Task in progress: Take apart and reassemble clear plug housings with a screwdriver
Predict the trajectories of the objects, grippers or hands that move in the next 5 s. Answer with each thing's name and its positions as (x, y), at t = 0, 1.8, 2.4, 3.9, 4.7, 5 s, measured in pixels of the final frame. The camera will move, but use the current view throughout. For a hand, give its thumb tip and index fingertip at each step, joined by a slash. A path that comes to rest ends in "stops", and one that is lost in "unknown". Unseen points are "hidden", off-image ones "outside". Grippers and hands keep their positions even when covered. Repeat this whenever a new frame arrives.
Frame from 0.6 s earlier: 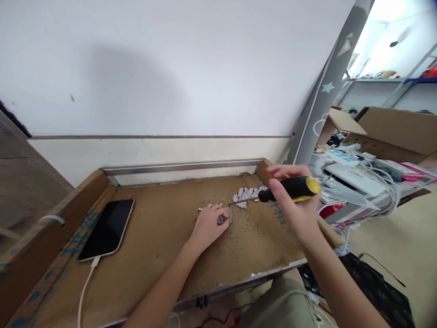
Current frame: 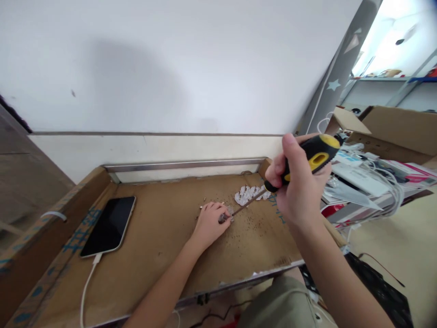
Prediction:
black and yellow screwdriver: (274, 183) (255, 175) (262, 174) (260, 179) (226, 174) (211, 188)
right hand: (287, 136)/(293, 152) (260, 162)/(256, 133) (267, 168)/(261, 145) (264, 176)/(268, 155) (243, 167)/(236, 149) (224, 184)/(214, 174)

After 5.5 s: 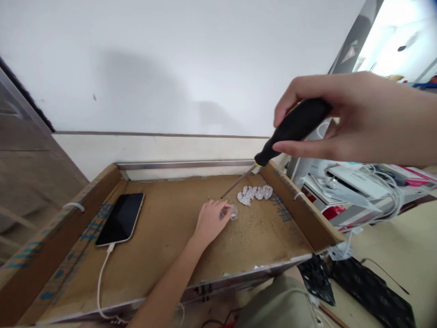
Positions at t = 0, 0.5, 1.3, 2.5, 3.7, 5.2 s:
black and yellow screwdriver: (264, 157) (279, 166) (267, 171) (261, 173) (262, 174) (250, 166)
right hand: (281, 150)/(280, 129) (296, 161)/(294, 142) (281, 170)/(277, 151) (272, 166)/(266, 151) (274, 169)/(266, 157) (242, 153)/(248, 140)

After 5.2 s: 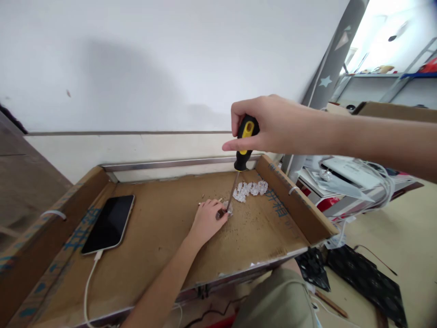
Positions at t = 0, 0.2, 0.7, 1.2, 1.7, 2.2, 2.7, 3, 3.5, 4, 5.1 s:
black and yellow screwdriver: (240, 164) (243, 168) (235, 166) (235, 165) (244, 168) (238, 174) (230, 173) (222, 171) (227, 166) (225, 170) (241, 218)
clear plug cover: (227, 210) (227, 209) (228, 210) (228, 211) (229, 209) (228, 210) (228, 211) (228, 210) (227, 210) (227, 210) (198, 186)
left hand: (226, 214)/(225, 213) (227, 214)/(225, 214) (228, 213)/(225, 215) (228, 213)/(225, 215) (228, 214)/(225, 215) (228, 214)/(225, 216) (229, 214)/(225, 217) (229, 214)/(225, 216) (228, 214)/(225, 216) (229, 214)/(224, 217) (200, 191)/(200, 192)
right hand: (230, 151)/(238, 136) (249, 153)/(242, 139) (224, 148)/(235, 131) (238, 153)/(236, 134) (255, 156)/(241, 135) (240, 162)/(236, 143) (225, 158)/(241, 139) (214, 155)/(216, 144) (234, 154)/(235, 144) (219, 154)/(229, 133) (253, 236)/(250, 227)

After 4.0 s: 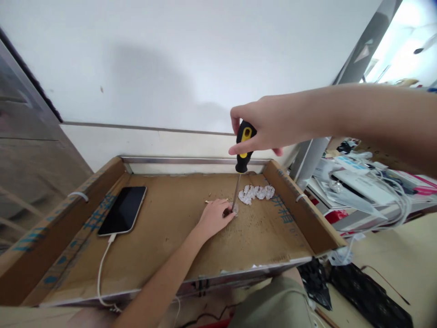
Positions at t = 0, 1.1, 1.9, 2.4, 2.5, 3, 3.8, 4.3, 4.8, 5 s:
black and yellow screwdriver: (241, 167) (247, 218) (252, 219) stops
clear plug cover: (233, 209) (208, 183) (223, 191) (229, 188) (219, 195) stops
brass plug pin: hidden hidden (208, 202) (209, 189) (214, 189) (217, 193) hidden hidden hidden hidden
left hand: (234, 213)/(230, 215) (210, 188)/(209, 189) (203, 200)/(205, 198) (205, 193)/(206, 190) (209, 195)/(210, 192) (212, 197)/(216, 194) (205, 198)/(207, 191) (209, 213)/(211, 214) (207, 214)/(206, 214) (205, 209)/(205, 211)
right hand: (235, 153)/(244, 134) (257, 236)/(255, 227) (223, 190)/(224, 186) (227, 188)/(229, 181) (222, 192)/(223, 186) (222, 193)/(221, 190) (225, 190)/(222, 188) (226, 190)/(222, 188) (223, 193)/(220, 190) (223, 193)/(219, 189)

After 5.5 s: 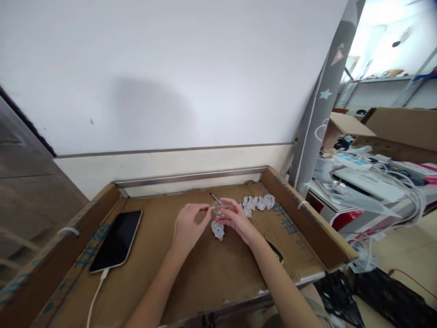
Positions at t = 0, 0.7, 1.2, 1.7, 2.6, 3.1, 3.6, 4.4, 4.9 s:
clear plug cover: (218, 210) (221, 209) (220, 210) (231, 199) (227, 201) (223, 207) (224, 208) (222, 210) (219, 208)
brass plug pin: hidden hidden hidden (223, 217) (216, 206) (217, 204) (219, 207) (219, 208) hidden
left hand: (208, 211)/(209, 210) (212, 210)/(214, 208) (212, 211)/(213, 210) (218, 217)/(219, 214) (212, 210)/(213, 210) (216, 209)/(217, 207) (217, 211)/(219, 208) (218, 211)/(219, 209) (216, 209)/(216, 203)
right hand: (221, 208)/(219, 200) (220, 212)/(221, 199) (218, 215)/(220, 200) (230, 202)/(235, 193) (225, 207)/(229, 194) (220, 214)/(221, 198) (220, 214)/(221, 199) (219, 214)/(219, 201) (224, 210)/(220, 198)

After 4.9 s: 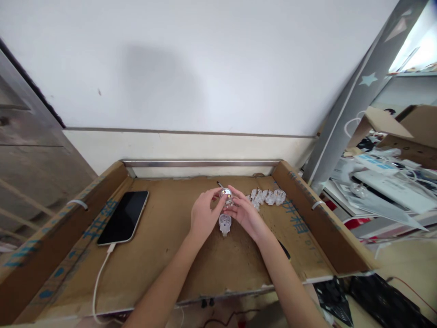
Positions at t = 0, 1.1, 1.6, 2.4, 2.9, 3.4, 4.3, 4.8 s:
black and yellow screwdriver: (263, 231) (263, 231) (263, 231) (263, 231) (263, 231) (263, 231) (263, 231) (254, 222)
clear plug cover: (227, 197) (237, 195) (234, 199) (227, 199) (225, 201) (226, 201) (228, 197) (197, 188)
white plug base: (225, 224) (221, 209) (223, 200) (221, 200) (222, 198) (225, 198) (226, 195) (195, 185)
left hand: (224, 197)/(223, 191) (226, 221)/(223, 201) (223, 212)/(225, 188) (221, 199)/(222, 192) (222, 198)/(223, 190) (222, 196)/(223, 193) (227, 204)/(226, 191) (206, 188)/(199, 179)
right hand: (232, 199)/(228, 187) (240, 192)/(235, 190) (231, 198)/(230, 195) (227, 201)/(226, 195) (226, 199)/(225, 194) (229, 198)/(226, 195) (231, 197)/(229, 194) (256, 238)/(260, 223)

